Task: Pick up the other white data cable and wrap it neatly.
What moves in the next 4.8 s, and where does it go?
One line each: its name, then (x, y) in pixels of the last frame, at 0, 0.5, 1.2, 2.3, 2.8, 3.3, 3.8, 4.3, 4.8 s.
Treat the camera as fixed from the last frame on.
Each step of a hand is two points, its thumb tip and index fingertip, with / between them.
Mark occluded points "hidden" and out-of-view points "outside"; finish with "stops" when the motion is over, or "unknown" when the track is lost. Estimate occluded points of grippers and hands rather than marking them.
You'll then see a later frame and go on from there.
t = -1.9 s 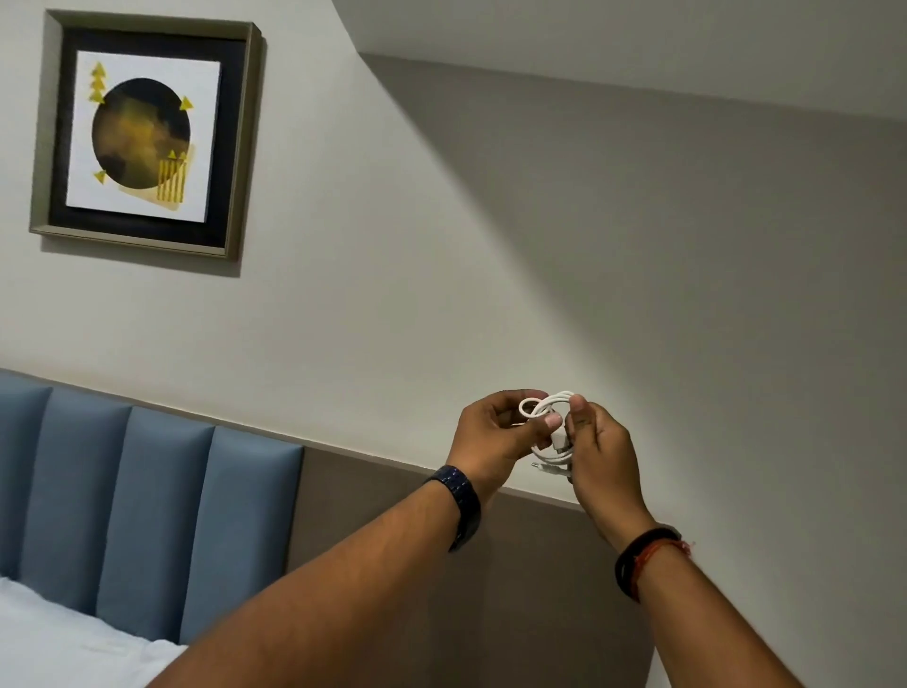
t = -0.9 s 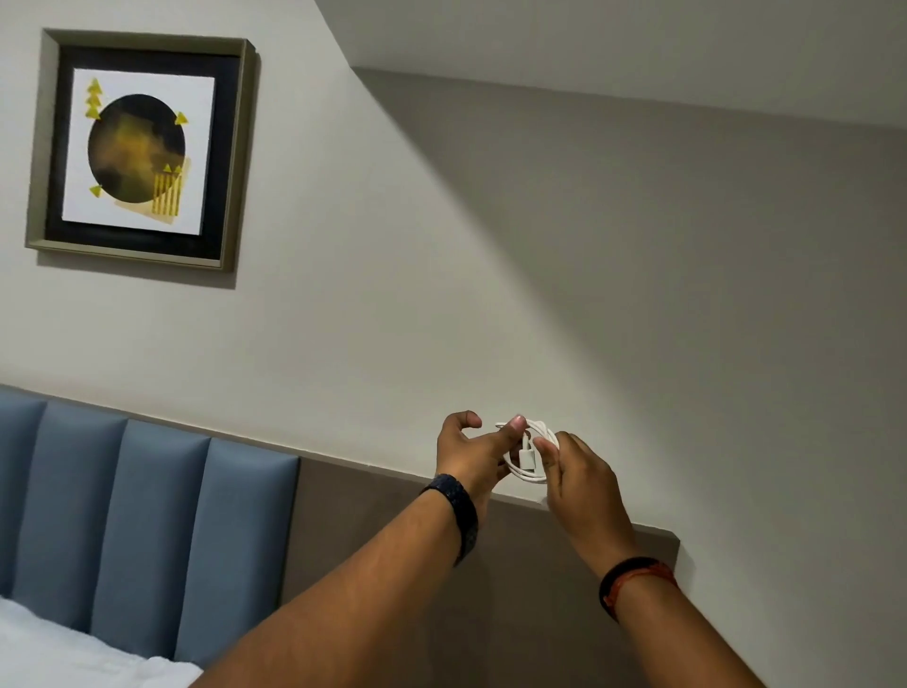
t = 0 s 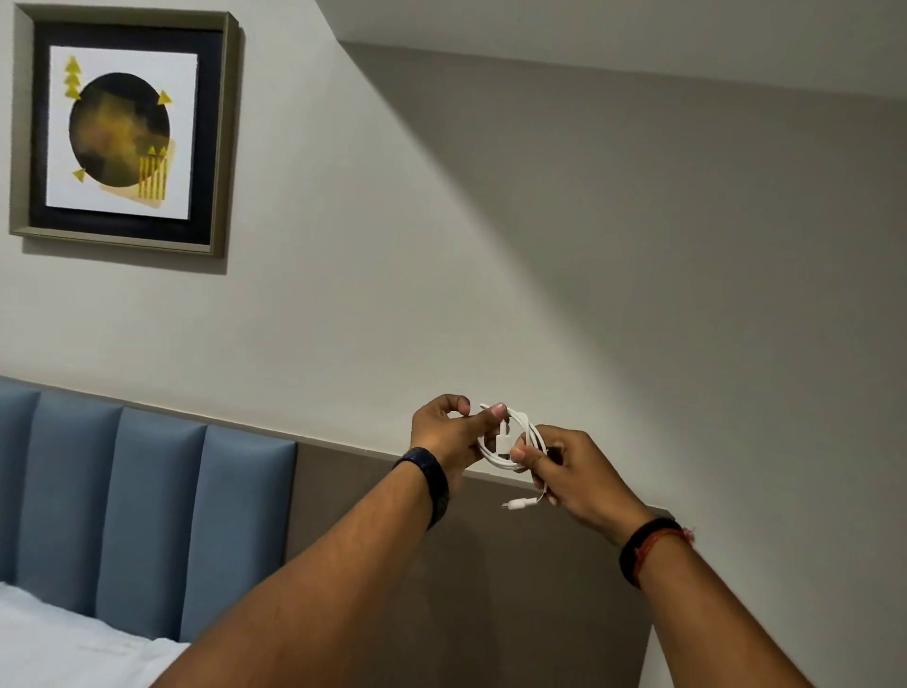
coiled white data cable: (512, 440) (511, 437) (507, 439) (535, 461) (530, 456) (533, 453) (543, 465) (540, 452) (538, 457)
left hand: (504, 414)/(469, 412) (504, 409)/(469, 415) (502, 423)/(467, 417) (514, 486)/(515, 445) (480, 464)/(480, 458) (527, 443)/(496, 423) (526, 459)/(528, 443) (518, 441)/(522, 430) (517, 449)/(519, 435)
right hand: (512, 442)/(514, 460) (505, 454)/(506, 457) (504, 462)/(507, 463) (540, 466)/(536, 470) (534, 461)/(530, 469) (534, 456)/(523, 460) (551, 465)/(528, 458) (553, 449)/(535, 463) (549, 463)/(537, 452)

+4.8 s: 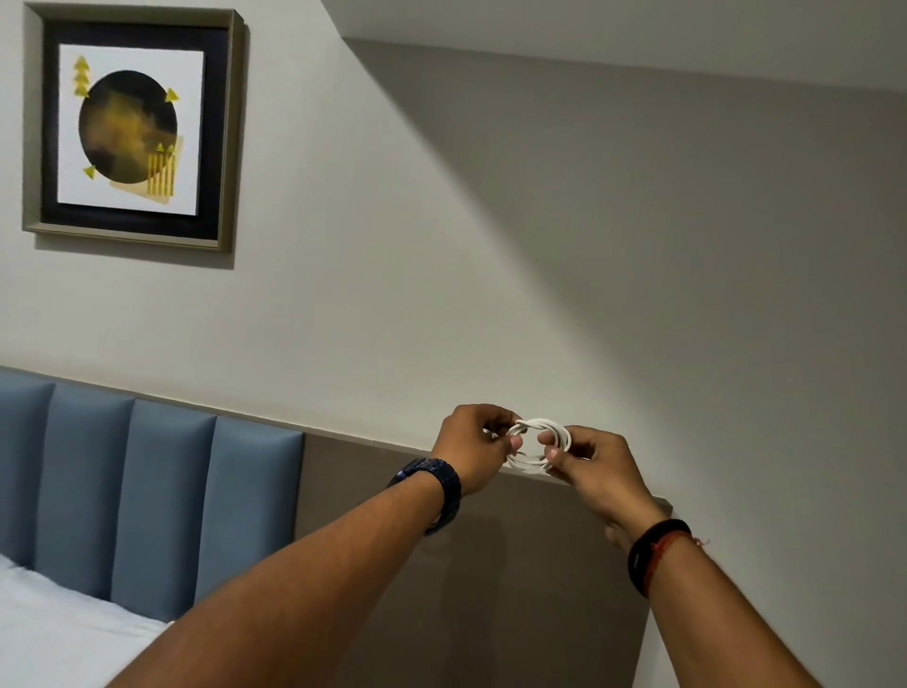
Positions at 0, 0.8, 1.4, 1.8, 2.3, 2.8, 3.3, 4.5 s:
coiled white data cable: (537, 444) (542, 443) (531, 446) (504, 438) (512, 432) (532, 438) (542, 443) (532, 435)
left hand: (517, 437)/(519, 423) (517, 430)/(524, 415) (508, 430)/(516, 413) (479, 428)/(490, 415) (488, 426)/(492, 411) (502, 422)/(515, 405) (515, 432)/(521, 415) (515, 439)/(514, 426)
right hand: (548, 450)/(536, 439) (552, 451)/(556, 436) (534, 448)/(532, 435) (534, 469)/(535, 461) (549, 460)/(549, 454) (553, 441)/(542, 441) (552, 437)/(538, 438) (566, 460)/(560, 446)

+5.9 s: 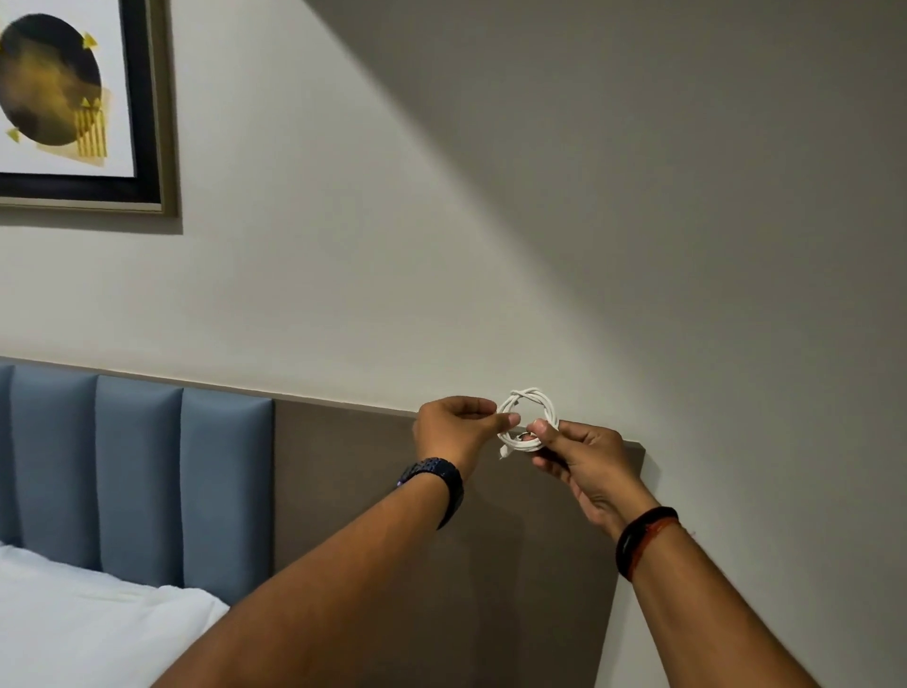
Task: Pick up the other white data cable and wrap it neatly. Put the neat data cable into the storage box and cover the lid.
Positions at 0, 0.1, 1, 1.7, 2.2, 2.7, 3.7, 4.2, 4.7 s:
coiled white data cable: (527, 420) (531, 428) outside outside outside outside outside outside outside
left hand: (520, 416)/(496, 411) (524, 421)/(504, 418) outside outside outside outside outside outside outside
right hand: (533, 424)/(527, 428) (536, 432)/(529, 435) outside outside outside outside outside outside outside

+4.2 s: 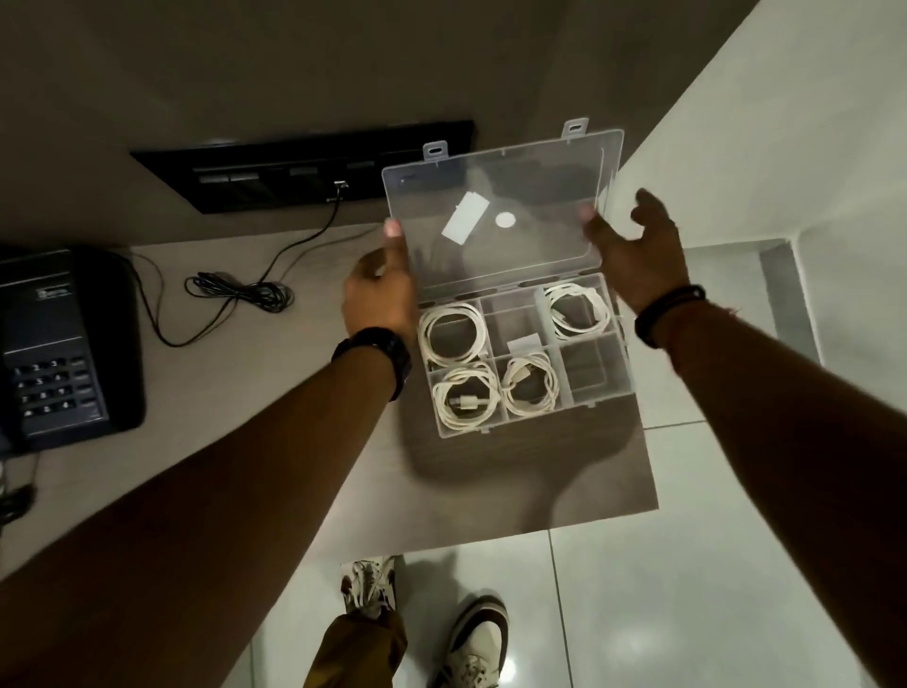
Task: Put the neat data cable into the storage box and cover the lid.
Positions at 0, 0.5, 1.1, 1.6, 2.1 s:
clear plastic storage box with hinged lid: (520, 348) (515, 330) (512, 326) (513, 323) (500, 260)
left hand: (389, 218)/(399, 248) (405, 279)/(410, 270) (472, 406)/(462, 357) (459, 399)/(459, 373) (454, 328)/(457, 283)
right hand: (580, 211)/(630, 195) (614, 239)/(607, 262) (573, 387)/(556, 346) (575, 383)/(567, 356) (556, 321)/(551, 278)

